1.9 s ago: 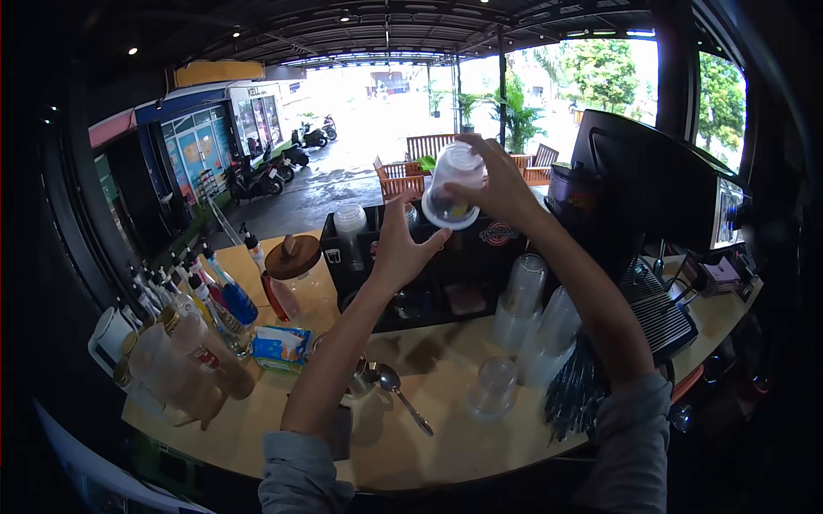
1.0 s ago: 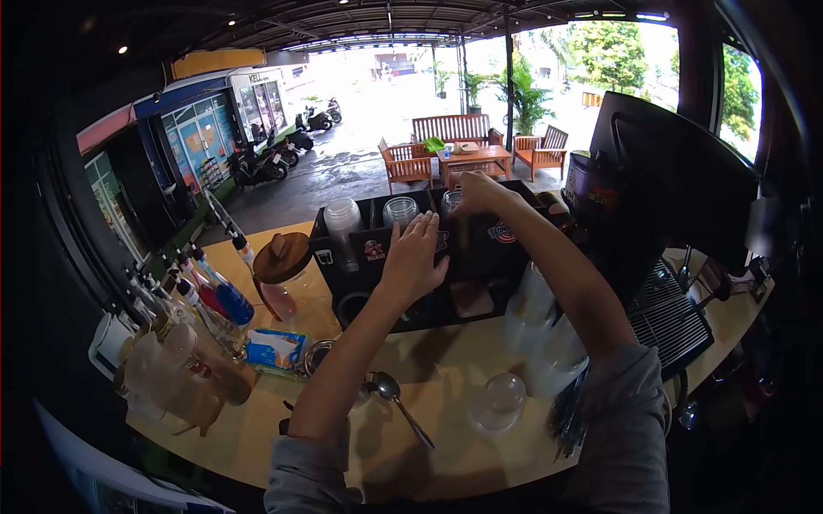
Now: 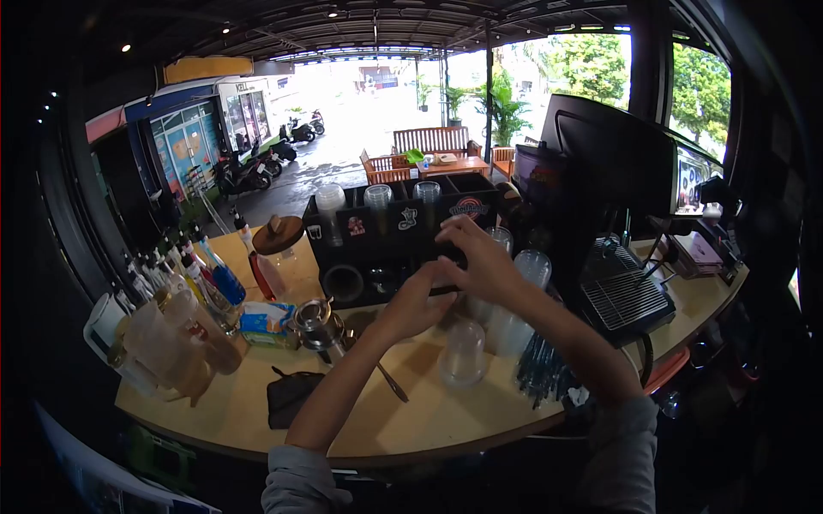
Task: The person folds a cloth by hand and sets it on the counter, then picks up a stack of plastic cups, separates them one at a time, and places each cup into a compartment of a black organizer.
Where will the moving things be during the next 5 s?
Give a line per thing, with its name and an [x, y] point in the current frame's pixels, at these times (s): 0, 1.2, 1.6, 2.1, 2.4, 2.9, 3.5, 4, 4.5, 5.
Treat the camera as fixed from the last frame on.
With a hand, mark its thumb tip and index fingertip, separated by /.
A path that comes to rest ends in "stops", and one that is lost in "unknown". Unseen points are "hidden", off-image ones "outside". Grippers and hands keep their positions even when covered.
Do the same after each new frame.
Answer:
short stack of plain clear plastic cups: [463, 350] [489, 338] [474, 333] [420, 236] [331, 169] [318, 182] [313, 195] [293, 201] [293, 201] hidden
short stack of plain clear plastic cups: [462, 362] [459, 350] [447, 345] [337, 309] [262, 267] [266, 255] [272, 251] [281, 241] [327, 165] [331, 188]
left hand: [453, 295]/[452, 266] [466, 385]/[431, 327] [459, 386]/[421, 325] [341, 348]/[301, 302] [264, 295]/[233, 263] [265, 278]/[239, 250] [263, 268]/[253, 250] [274, 259]/[266, 244] [315, 235]/[296, 211] [324, 243]/[306, 213]
right hand: [444, 261]/[442, 235] [487, 354]/[519, 310] [441, 374]/[469, 319] [385, 280]/[418, 232] [322, 202]/[355, 149] [314, 209]/[346, 163] [317, 201]/[325, 178] [305, 184]/[317, 166] [310, 158]/[332, 123] [315, 184]/[315, 156]

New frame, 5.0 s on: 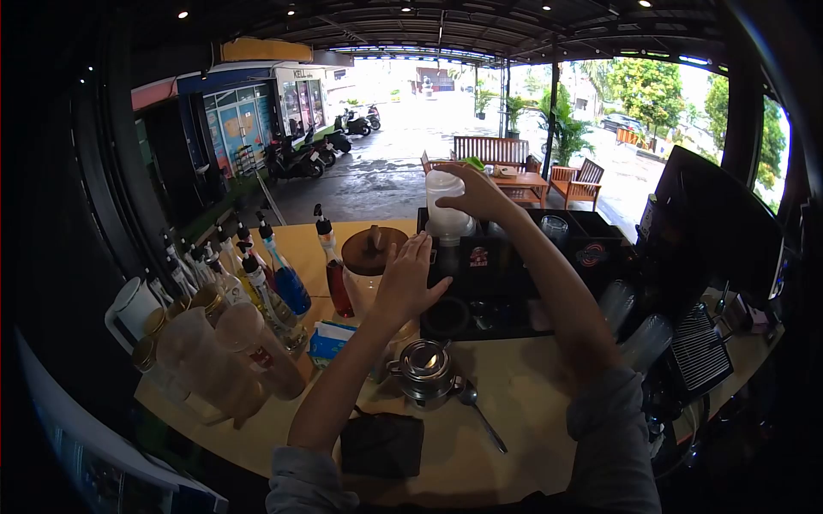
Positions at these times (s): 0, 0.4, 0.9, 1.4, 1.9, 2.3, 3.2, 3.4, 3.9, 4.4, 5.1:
tall stack of printed clear plastic cups: [644, 343] [644, 343] [644, 343] [644, 343] [614, 376] [598, 394] stops
short stack of printed clear plastic cups: hidden hidden hidden hidden [620, 353] [605, 367] [630, 319] [604, 315] [569, 280] [541, 187] [502, 215]
left hand: [446, 275]/[424, 234] [452, 275]/[429, 233] [461, 277]/[454, 238] [621, 392]/[599, 345] [623, 402]/[602, 357] [605, 415]/[588, 367] [644, 353]/[606, 284] [605, 311]/[577, 271] [573, 299]/[553, 231] [504, 266]/[493, 230] [495, 281]/[488, 233]
right hand: [439, 200]/[439, 165] [439, 219]/[441, 181] [462, 252]/[472, 203] [678, 316]/[692, 278] [649, 361]/[629, 351] [615, 418]/[613, 361] [628, 379]/[644, 301] [623, 367]/[642, 283] [572, 290]/[568, 220] [537, 174]/[544, 135] [493, 218]/[490, 189]

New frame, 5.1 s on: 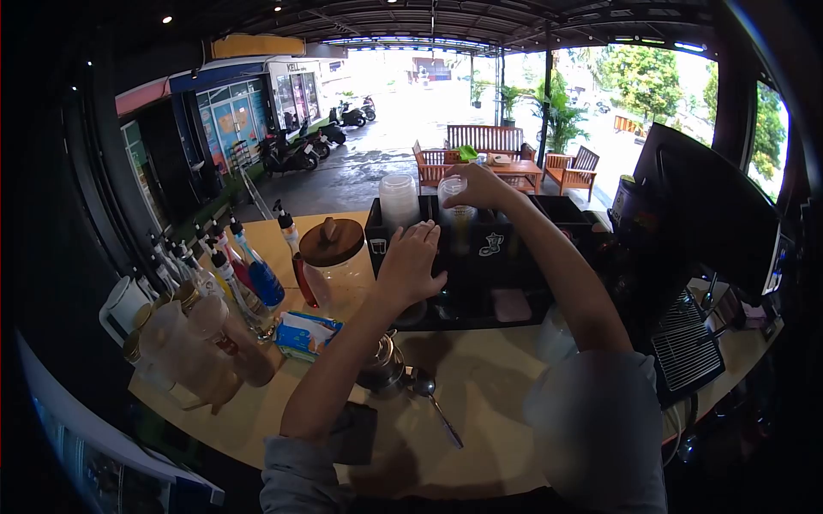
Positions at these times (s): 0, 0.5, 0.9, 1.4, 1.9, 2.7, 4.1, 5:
left hand: [443, 270]/[435, 221] [446, 267]/[438, 220] [536, 310]/[527, 272] [564, 427]/[547, 357] [558, 412]/[547, 360] [561, 413]/[547, 362] [564, 407]/[526, 316] [546, 396]/[512, 352]
right hand: [444, 205]/[444, 175] [450, 219]/[451, 184] [521, 245]/[522, 223] [586, 405]/[599, 349] [566, 417]/[571, 354] [562, 416]/[573, 359] [627, 393]/[627, 305] [626, 380]/[614, 367]

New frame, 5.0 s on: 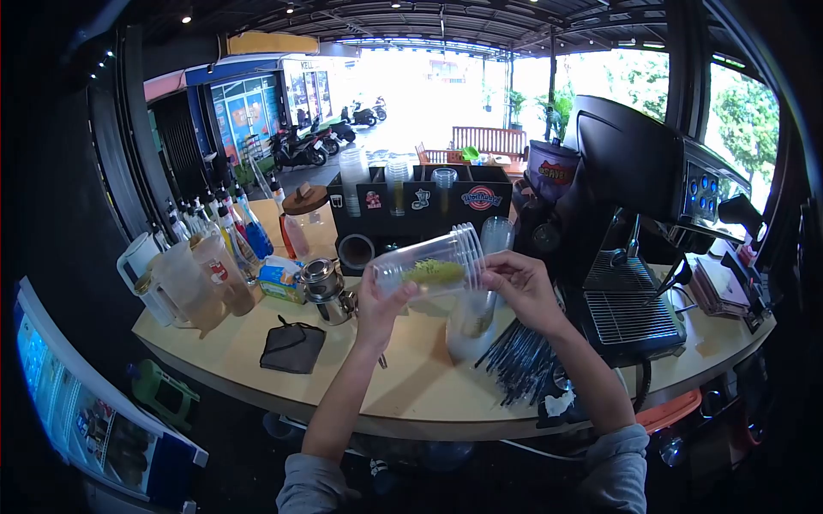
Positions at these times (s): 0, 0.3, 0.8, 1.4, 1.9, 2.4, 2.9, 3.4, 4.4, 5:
short stack of printed clear plastic cups: [428, 266] [414, 256] [415, 213] [441, 150] [443, 164] [445, 178] stops
left hand: [411, 280]/[396, 252] [400, 260]/[381, 231] [425, 236]/[407, 180] [421, 199]/[418, 175] [423, 208]/[420, 176] [422, 209]/[419, 175] [423, 211]/[418, 177] [436, 218]/[432, 181] [479, 352]/[466, 306] [477, 351]/[465, 308]
right hand: [483, 273]/[473, 262] [462, 285]/[463, 270] [407, 226]/[408, 174] [433, 139]/[437, 112] [431, 156]/[435, 134] [433, 180]/[436, 159] [435, 177]/[438, 155] [436, 181]/[434, 155] [468, 346]/[479, 285] [471, 339]/[484, 294]

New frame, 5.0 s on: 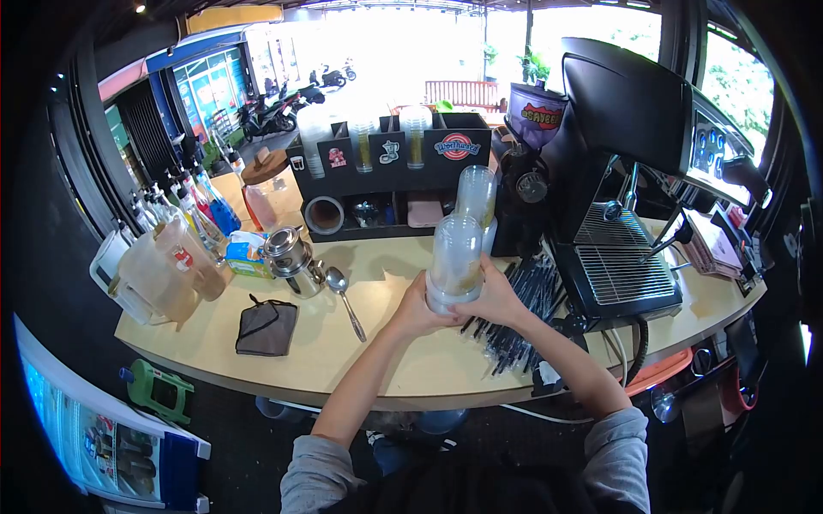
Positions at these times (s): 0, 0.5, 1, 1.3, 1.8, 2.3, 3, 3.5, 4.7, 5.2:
short stack of printed clear plastic cups: [455, 257] [449, 222] [399, 227] [404, 237] [420, 242] [426, 238] [379, 198] [358, 133] stops
left hand: [462, 317]/[445, 269] [437, 286]/[408, 231] [387, 258]/[360, 207] [399, 273]/[365, 218] [415, 286]/[383, 217] [423, 272]/[387, 204] [367, 200]/[337, 164] [365, 153]/[337, 103] [333, 163]/[334, 133] [338, 160]/[335, 131]
right hand: [454, 305]/[466, 252] [463, 274]/[481, 204] [465, 256]/[458, 198] [467, 249]/[449, 240] [484, 246]/[466, 243] [484, 253]/[468, 244] [443, 221]/[452, 206] [344, 142]/[356, 91] [349, 125]/[354, 103] [351, 125]/[358, 96]

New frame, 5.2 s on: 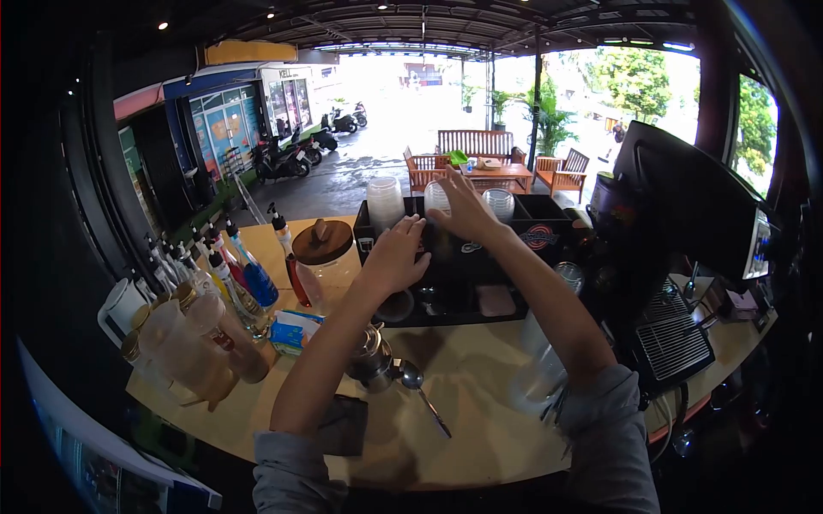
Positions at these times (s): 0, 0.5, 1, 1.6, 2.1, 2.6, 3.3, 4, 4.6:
tall stack of printed clear plastic cups: [539, 382] [539, 382] [537, 375] [536, 374] [535, 376] [537, 379] [581, 406] stops
short stack of printed clear plastic cups: hidden hidden [545, 364] [542, 361] [541, 361] [543, 360] [572, 364] [552, 350] [548, 348]
left hand: [426, 252]/[422, 217] [534, 315]/[531, 291] [542, 414]/[525, 358] [542, 411]/[528, 363] [543, 411]/[529, 366] [540, 411]/[529, 364] [564, 375]/[539, 306] [523, 357]/[517, 330] [526, 348]/[517, 325]
right hand: [434, 208]/[441, 174] [549, 273]/[557, 270] [555, 407]/[560, 349] [542, 409]/[546, 352] [540, 407]/[547, 357] [544, 407]/[551, 356] [604, 382]/[609, 314] [602, 358]/[591, 348] [592, 370]/[582, 357]

